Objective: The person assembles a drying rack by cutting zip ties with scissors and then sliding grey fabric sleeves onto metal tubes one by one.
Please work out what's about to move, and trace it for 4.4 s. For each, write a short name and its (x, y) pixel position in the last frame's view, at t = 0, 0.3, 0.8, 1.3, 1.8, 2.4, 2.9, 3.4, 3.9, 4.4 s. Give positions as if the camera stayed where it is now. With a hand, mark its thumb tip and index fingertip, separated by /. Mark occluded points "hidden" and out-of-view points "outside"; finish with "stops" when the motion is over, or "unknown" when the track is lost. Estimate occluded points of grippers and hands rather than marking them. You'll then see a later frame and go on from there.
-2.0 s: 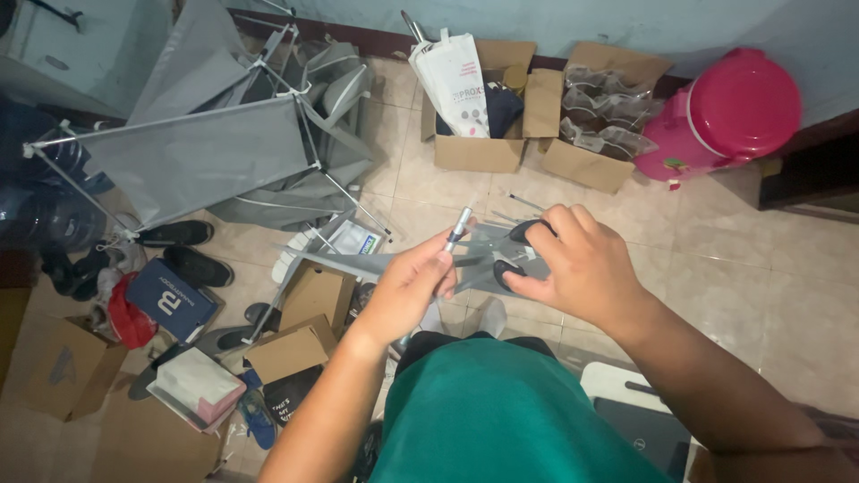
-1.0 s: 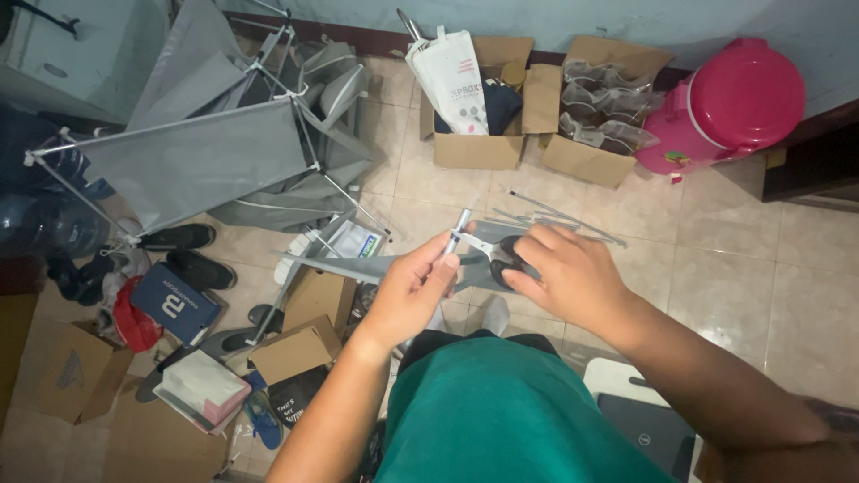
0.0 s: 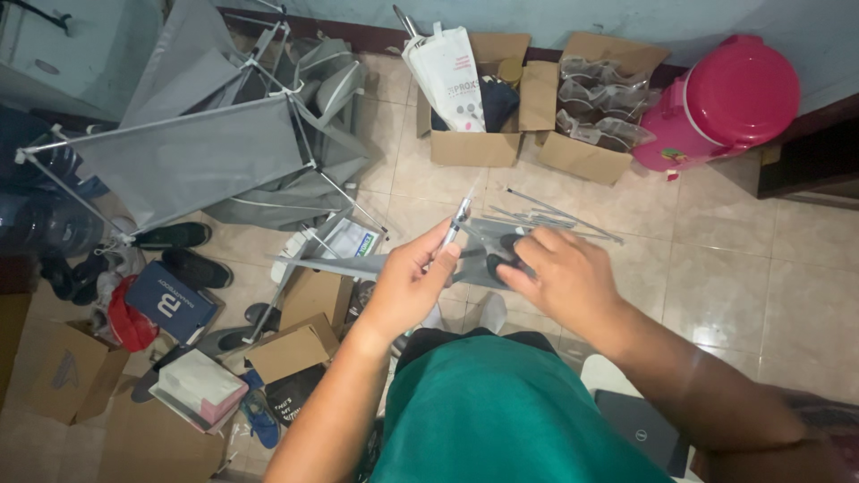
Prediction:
black-handled scissors: (499, 250) (508, 264) (511, 214) (503, 214) (518, 210) (510, 218) (505, 223) (530, 233) (556, 246) (489, 266)
grey metal tube: (447, 243) (448, 239) (469, 260) (451, 298) (461, 289) (469, 292) (480, 303) (471, 290) (475, 275) (482, 271)
grey fabric shelf panel with rods: (362, 268) (363, 267) (369, 269) (371, 271) (373, 268) stops
left hand: (458, 251)/(465, 214) (454, 247)/(470, 216) (473, 270)/(481, 239) (472, 253)/(471, 259) (464, 246)/(472, 246) (471, 259)/(486, 263) (495, 290)/(492, 275) (484, 272)/(498, 260) (480, 254)/(490, 232) (474, 252)/(487, 223)
right hand: (501, 273)/(522, 257) (508, 283)/(514, 261) (491, 232)/(491, 232) (486, 233)/(484, 235) (500, 224)/(488, 225) (494, 237)/(486, 235) (488, 241)/(485, 239) (517, 244)/(511, 237) (541, 263)/(529, 233) (476, 284)/(475, 261)

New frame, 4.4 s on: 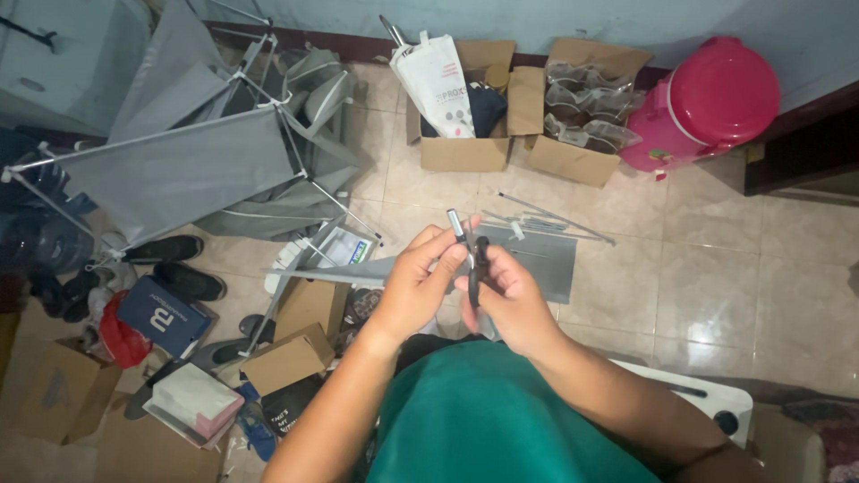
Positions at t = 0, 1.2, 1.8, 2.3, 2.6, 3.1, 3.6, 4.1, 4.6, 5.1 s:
black-handled scissors: (478, 266) (485, 257) (491, 242) (506, 248) (504, 252) (499, 241) (490, 246) (485, 260) (495, 264) (508, 264)
grey metal tube: (471, 271) (482, 277) (472, 245) (484, 252) (485, 257) (482, 250) (472, 258) (475, 280) (483, 279) (488, 274)
left hand: (463, 253)/(474, 223) (458, 267)/(449, 265) (461, 248)/(455, 247) (467, 253)/(460, 248) (463, 254)/(461, 247) (462, 258)/(453, 243) (467, 261)/(460, 271) (469, 283)/(461, 286) (473, 283)/(462, 288) (476, 284)/(468, 277)
right hand: (466, 285)/(464, 261) (503, 252)/(487, 300) (492, 265)/(490, 237) (490, 266)/(490, 247) (493, 266)/(491, 271) (486, 258)/(478, 255) (481, 252)/(476, 269) (484, 268)/(493, 301) (495, 269)/(496, 305) (502, 275)/(504, 306)

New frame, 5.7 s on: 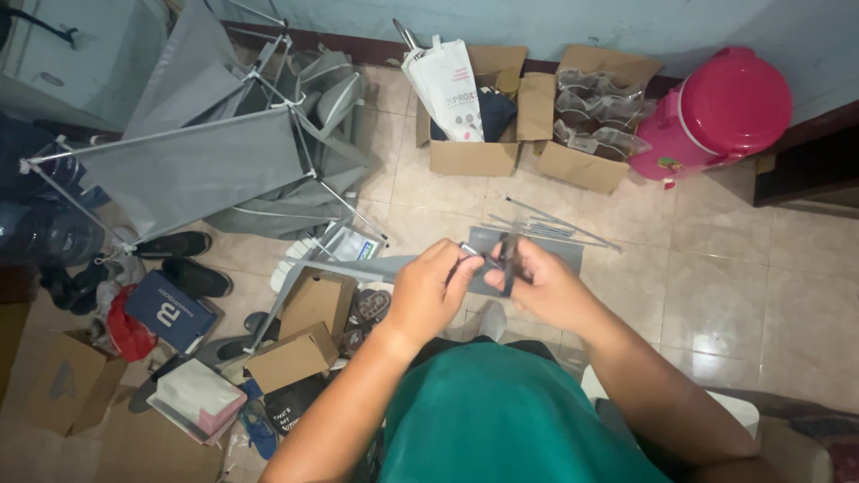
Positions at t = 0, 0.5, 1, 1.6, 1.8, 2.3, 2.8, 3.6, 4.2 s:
black-handled scissors: (510, 258) (520, 250) (525, 256) (521, 270) (541, 300) (575, 229) (586, 261) (550, 254) (521, 226)
grey metal tube: (486, 259) (491, 258) (500, 269) (505, 284) (528, 258) (570, 209) (587, 265) (543, 137) hidden
grey fabric shelf panel with rods: (376, 268) (366, 268) (376, 264) (373, 268) (354, 265) (371, 267) (404, 243) (420, 223) (402, 236)
left hand: (478, 262)/(467, 263) (487, 265)/(473, 269) (488, 286)/(470, 288) (469, 276)/(472, 273) (438, 246)/(444, 248) (461, 271)/(468, 261) (474, 255)/(478, 256) (501, 250)/(501, 239) (496, 229)/(495, 225)
right hand: (489, 274)/(490, 259) (500, 262)/(503, 262) (511, 268)/(507, 283) (512, 292)/(503, 296) (544, 322)/(524, 315) (557, 231)/(566, 223) (583, 250)/(573, 264) (543, 246)/(541, 255) (512, 232)/(508, 229)

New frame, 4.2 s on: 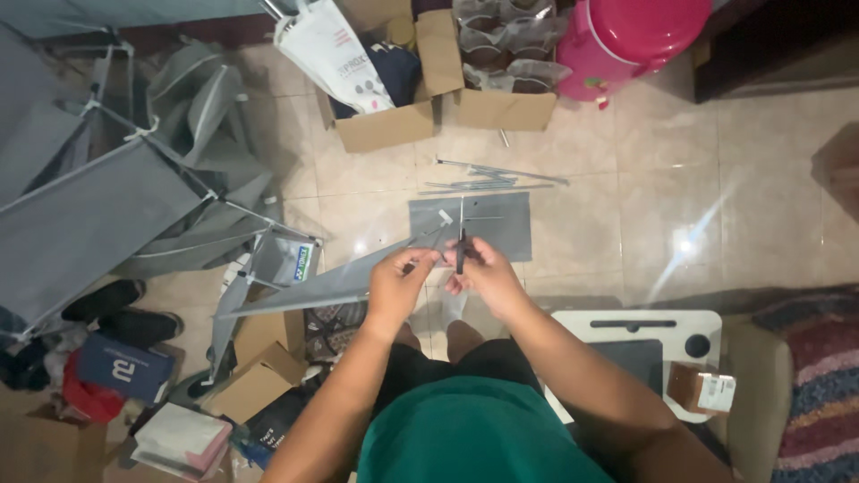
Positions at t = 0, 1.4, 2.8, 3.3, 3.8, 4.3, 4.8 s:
black-handled scissors: (462, 246) (540, 230) (498, 256) (494, 214) (531, 202) (544, 189) (551, 180)
grey fabric shelf panel with rods: (329, 287) (348, 279) (345, 282) (396, 214) (414, 179) (419, 172) (416, 173)
short metal tube piece: (505, 138) (505, 138) hidden hidden hidden (623, 72) hidden
left hand: (433, 258)/(433, 252) (433, 266)/(438, 256) (453, 255)/(457, 251) (499, 210)/(496, 221) (537, 202)/(527, 202) (550, 189)/(541, 191) (555, 184)/(545, 187)
right hand: (453, 257)/(449, 250) (539, 234)/(540, 237) (490, 259)/(495, 261) (558, 223)/(554, 218) (602, 118)/(603, 119) (609, 79)/(629, 54) (559, 164)/(561, 156)

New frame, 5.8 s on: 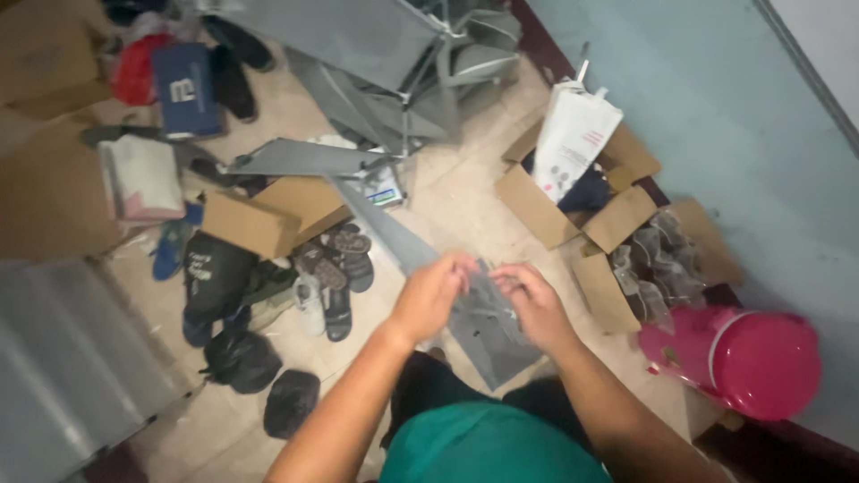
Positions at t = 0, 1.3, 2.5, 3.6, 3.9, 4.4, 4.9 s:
black-handled scissors: hidden (276, 186) outside outside hidden hidden hidden
grey fabric shelf panel with rods: (396, 241) (345, 241) (277, 170) (322, 179) (340, 159) (343, 121) (370, 162)
left hand: (461, 277)/(472, 268) (290, 186)/(287, 190) outside (307, 188)/(329, 200) (367, 183)/(376, 198) (386, 196)/(394, 162) (374, 136)/(366, 133)
right hand: (508, 288)/(494, 273) (306, 210)/(297, 196) (196, 211)/(200, 211) (307, 231)/(306, 222) (367, 213)/(373, 210) (427, 213)/(412, 224) (422, 163)/(387, 188)

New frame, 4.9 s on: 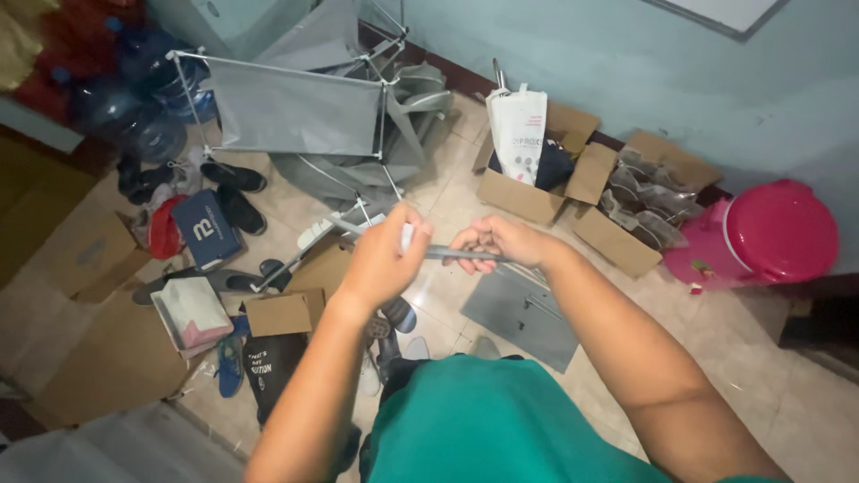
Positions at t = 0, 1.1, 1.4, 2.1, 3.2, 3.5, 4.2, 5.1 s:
grey fabric shelf panel with rods: (429, 251) (366, 243) (352, 241) (430, 277) (416, 256) (395, 256) (442, 248) (441, 240)
left hand: (429, 230)/(417, 229) (434, 261)/(442, 253) (420, 247)/(430, 234) (358, 235)/(366, 224) (438, 243)/(461, 274) (456, 275)/(460, 303) (473, 269)/(487, 283) (439, 240)/(454, 253)
right hand: (474, 224)/(451, 263) (445, 289)/(460, 297) (429, 284)/(440, 280) (478, 250)/(490, 249) (399, 324)/(394, 288) (360, 342)/(347, 315) (488, 211)/(488, 237) (504, 209)/(495, 237)

